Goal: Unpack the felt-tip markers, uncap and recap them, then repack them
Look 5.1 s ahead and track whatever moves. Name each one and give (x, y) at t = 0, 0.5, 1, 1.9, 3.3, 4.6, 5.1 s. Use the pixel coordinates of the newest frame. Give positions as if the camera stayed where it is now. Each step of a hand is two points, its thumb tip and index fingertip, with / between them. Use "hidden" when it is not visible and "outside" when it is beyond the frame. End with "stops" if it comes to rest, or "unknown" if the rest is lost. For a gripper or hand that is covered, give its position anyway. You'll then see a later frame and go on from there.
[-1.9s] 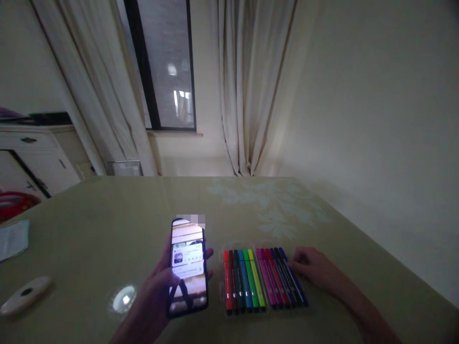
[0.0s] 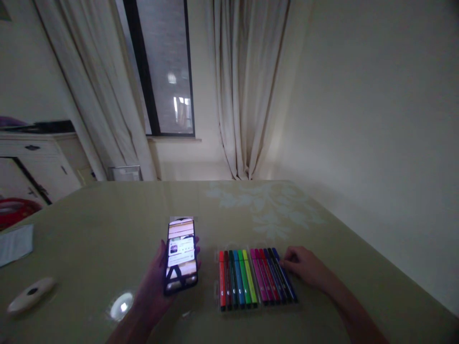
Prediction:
black smartphone: (181, 255) (180, 257) (180, 256) (180, 253) (174, 242) (180, 247) (181, 247)
clear plastic case of felt-tip markers: (255, 277) (255, 277) (255, 277) (255, 277) (255, 275) (265, 262) (270, 255)
left hand: (175, 242)/(184, 234) (181, 244)/(186, 233) (189, 252)/(188, 236) (179, 253)/(181, 229) (168, 252)/(172, 226) (174, 268)/(177, 227) (173, 270)/(180, 229)
right hand: (282, 261)/(287, 266) (282, 261)/(287, 266) (281, 251)/(287, 260) (280, 251)/(286, 260) (213, 339)/(210, 285) (249, 281)/(234, 258) (277, 242)/(277, 238)

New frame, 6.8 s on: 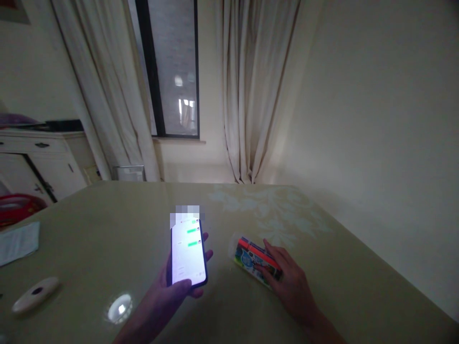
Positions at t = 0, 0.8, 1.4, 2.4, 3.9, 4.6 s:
black smartphone: (189, 251) (186, 252) (187, 254) (186, 253) (164, 249) (164, 251)
clear plastic case of felt-tip markers: (257, 261) (257, 260) (260, 259) (264, 260) (280, 253) (280, 253)
left hand: (194, 278)/(190, 236) (189, 261)/(184, 237) (191, 261)/(188, 239) (186, 262)/(181, 236) (171, 252)/(165, 230) (168, 255)/(162, 235)
right hand: (262, 264)/(263, 240) (261, 264)/(265, 251) (264, 256)/(270, 245) (267, 252)/(272, 242) (255, 273)/(261, 288) (256, 267)/(268, 287)

